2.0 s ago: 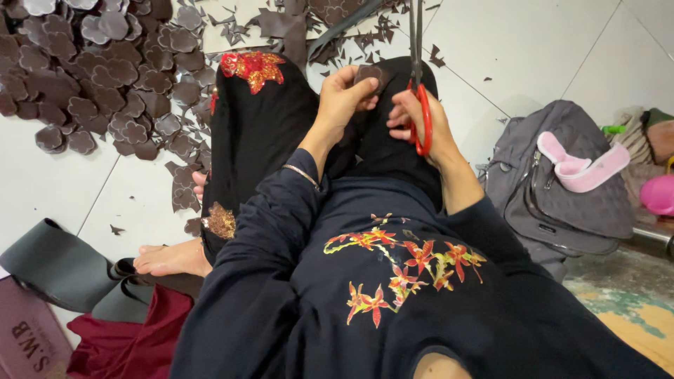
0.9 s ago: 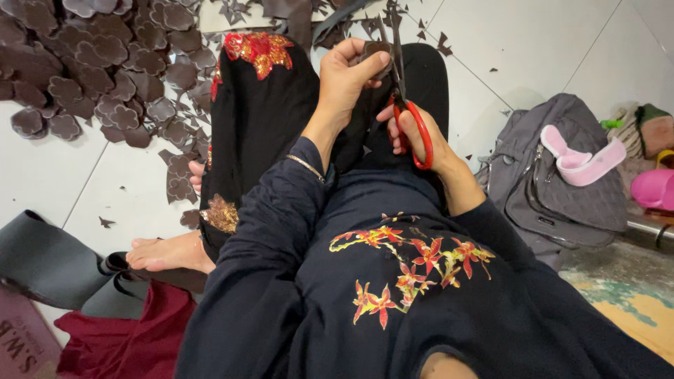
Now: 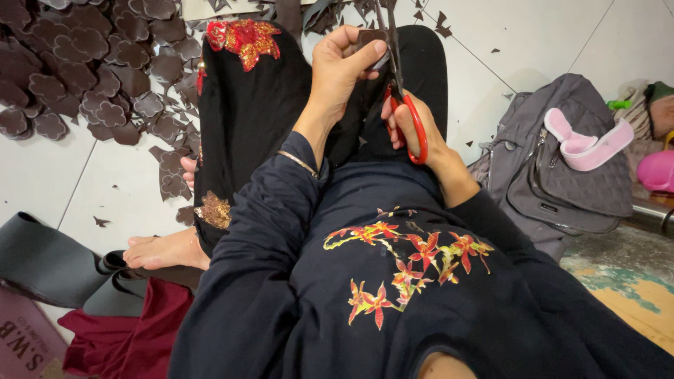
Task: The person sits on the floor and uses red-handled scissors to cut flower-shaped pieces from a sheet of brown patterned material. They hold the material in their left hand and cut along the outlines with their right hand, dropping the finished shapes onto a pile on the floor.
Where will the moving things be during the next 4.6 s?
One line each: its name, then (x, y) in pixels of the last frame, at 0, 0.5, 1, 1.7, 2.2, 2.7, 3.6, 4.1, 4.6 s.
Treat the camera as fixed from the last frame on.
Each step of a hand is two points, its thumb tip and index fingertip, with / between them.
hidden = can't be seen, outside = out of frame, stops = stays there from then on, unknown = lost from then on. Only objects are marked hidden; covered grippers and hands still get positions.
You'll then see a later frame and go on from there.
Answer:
red-handled scissors: (400, 93) (404, 95) (405, 92) (400, 95) (400, 96) (399, 99) (432, 76) (415, 82) (415, 95)
small brown flower-shaped piece: (372, 42) (370, 40) (366, 35) (370, 38) (372, 41) (372, 44) (403, 82) (393, 67) (377, 51)
left hand: (380, 44)/(375, 41) (379, 40)/(377, 38) (370, 39)/(364, 20) (375, 40)/(366, 25) (377, 45)/(368, 33) (379, 46)/(371, 35) (394, 71)/(400, 68) (390, 61)/(390, 51) (386, 56)/(384, 38)
right hand: (402, 108)/(387, 115) (400, 99)/(396, 120) (400, 104)/(386, 106) (395, 110)/(382, 109) (398, 109)/(384, 114) (404, 112)/(391, 122) (409, 88)/(409, 90) (397, 91)/(396, 94) (411, 105)/(395, 105)

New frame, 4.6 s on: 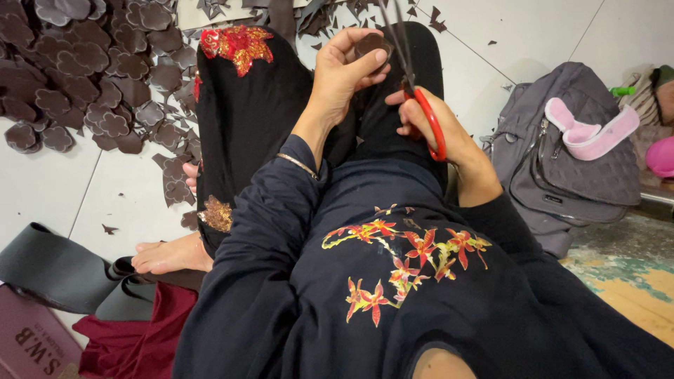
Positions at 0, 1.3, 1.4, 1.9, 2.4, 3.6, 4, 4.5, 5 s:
red-handled scissors: (413, 91) (424, 81) (423, 80) (424, 77) (433, 72) (405, 101) (404, 100) (404, 100) (411, 101)
small brown flower-shaped piece: (372, 48) (367, 36) (364, 33) (377, 63) (396, 80) (375, 51) stops
left hand: (381, 53)/(379, 36) (340, 25)/(365, 12) (340, 25)/(361, 8) (375, 52)/(383, 27) (396, 82)/(397, 70) (386, 55)/(380, 46) stops
right hand: (409, 101)/(393, 102) (424, 89)/(400, 105) (424, 89)/(401, 106) (412, 90)/(404, 94) (406, 90)/(408, 88) (398, 115)/(388, 116) (409, 110)/(389, 123) (407, 111)/(400, 130) (412, 113)/(394, 121)

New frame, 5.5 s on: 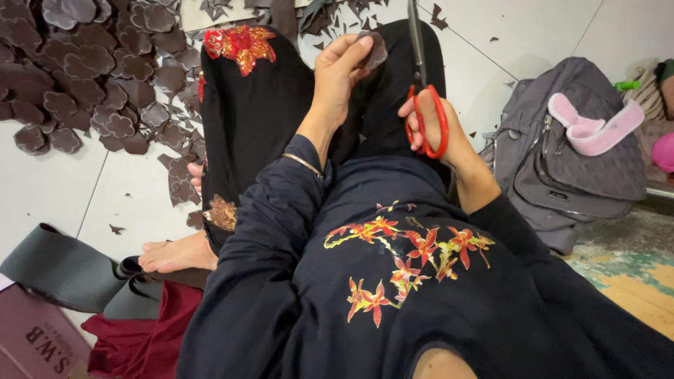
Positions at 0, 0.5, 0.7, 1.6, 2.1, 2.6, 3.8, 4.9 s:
small brown flower-shaped piece: (372, 51) (356, 32) (356, 34) (345, 48) (305, 18) hidden hidden hidden
brown sheet with flower outlines: (278, 6) (278, 6) (278, 6) (278, 6) (278, 6) (278, 6) (373, 49) (343, 33)
left hand: (369, 36)/(375, 36) (360, 33)/(345, 13) (348, 28)/(342, 17) (331, 27)/(336, 22) (289, 3)/outside (332, 10)/outside (365, 80)/(335, 39) (362, 49)/(364, 42)
right hand: (426, 92)/(403, 114) (453, 64)/(407, 102) (452, 64)/(406, 103) (453, 69)/(409, 104) (452, 68)/(410, 103) (449, 65)/(408, 100) (406, 91)/(395, 106) (412, 89)/(400, 90)

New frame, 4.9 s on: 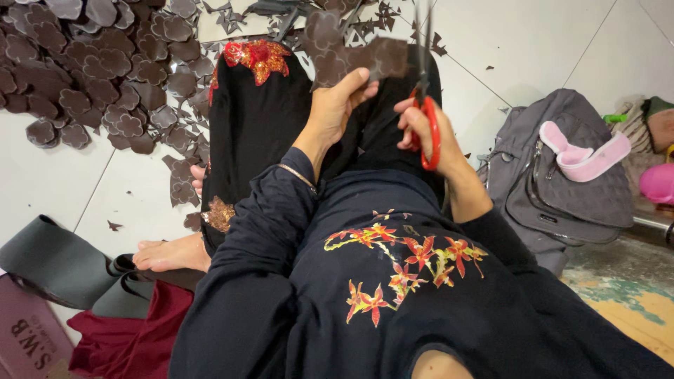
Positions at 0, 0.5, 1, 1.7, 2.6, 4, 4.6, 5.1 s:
red-handled scissors: (424, 97) (393, 115) (411, 123) (401, 122) (395, 124) stops
brown sheet with flower outlines: (348, 53) (328, 45) (333, 54) (373, 94) stops
left hand: (365, 69)/(368, 63) (351, 56)/(350, 51) (340, 69)/(342, 47) (376, 86)/(377, 75) (376, 86)/(377, 82) stops
right hand: (411, 110)/(400, 110) (390, 125)/(373, 129) (410, 145)/(405, 141) (399, 143)/(391, 139) (405, 140)/(386, 149) (404, 141)/(386, 146) (404, 141)/(389, 149) (404, 140)/(395, 153)

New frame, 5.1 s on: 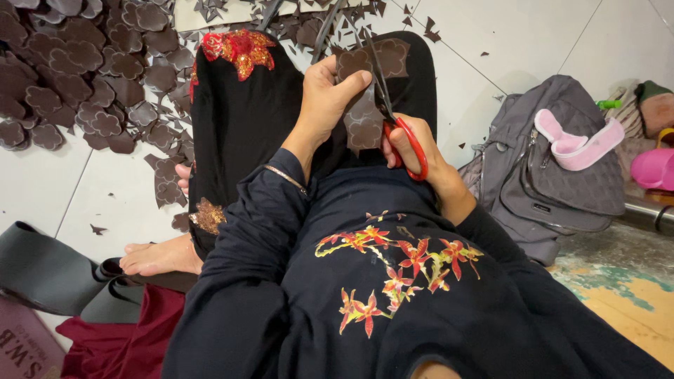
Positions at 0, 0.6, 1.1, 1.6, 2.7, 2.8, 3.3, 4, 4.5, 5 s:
red-handled scissors: (388, 114) (388, 115) (390, 118) (394, 121) (404, 124) (405, 124) (444, 103) (440, 76) (422, 65) (393, 103)
brown sheet with flower outlines: (365, 86) (362, 87) (363, 96) (358, 106) (357, 113) (358, 113) (350, 67) (390, 78) (372, 65) (350, 53)
left hand: (367, 75)/(368, 70) (366, 76)/(367, 70) (370, 83)/(374, 77) (370, 87)/(374, 81) (368, 101)/(381, 87) (365, 99)/(375, 87) (367, 76)/(357, 100) (384, 98)/(388, 107) (379, 73)/(377, 65) (360, 62)/(358, 50)
right hand: (398, 133)/(388, 145) (399, 126)/(383, 144) (409, 124)/(384, 153) (414, 124)/(390, 159) (432, 124)/(396, 160) (437, 125)/(399, 158) (466, 105)/(421, 129) (406, 91)/(407, 91) (393, 82)/(400, 75) (388, 121)/(375, 114)

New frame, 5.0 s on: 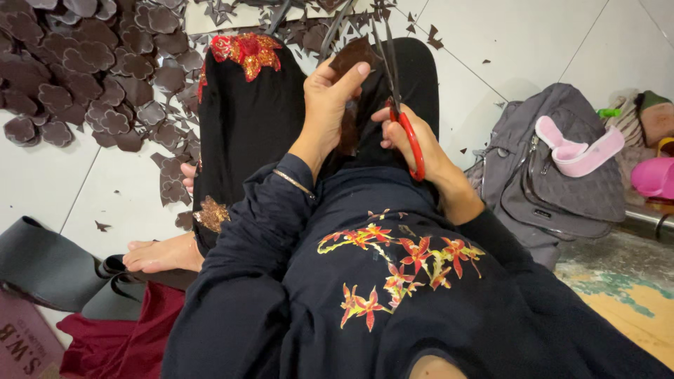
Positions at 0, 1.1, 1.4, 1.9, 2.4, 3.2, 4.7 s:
red-handled scissors: (397, 107) (392, 108) (394, 109) (398, 111) (407, 114) (393, 117) (411, 123)
brown sheet with flower outlines: (355, 58) (361, 64) (361, 63) (360, 65) (361, 65) (359, 76) (363, 72)
left hand: (365, 67)/(363, 55) (373, 75)/(375, 65) (371, 76)/(372, 67) (370, 78)/(371, 67) (369, 79)/(371, 64) (373, 76)/(368, 77) (374, 81)/(365, 85)
right hand: (392, 125)/(379, 118) (402, 124)/(381, 133) (403, 122)/(388, 138) (409, 122)/(396, 144) (416, 122)/(408, 146) (399, 131)/(387, 145) (414, 139)/(414, 151)

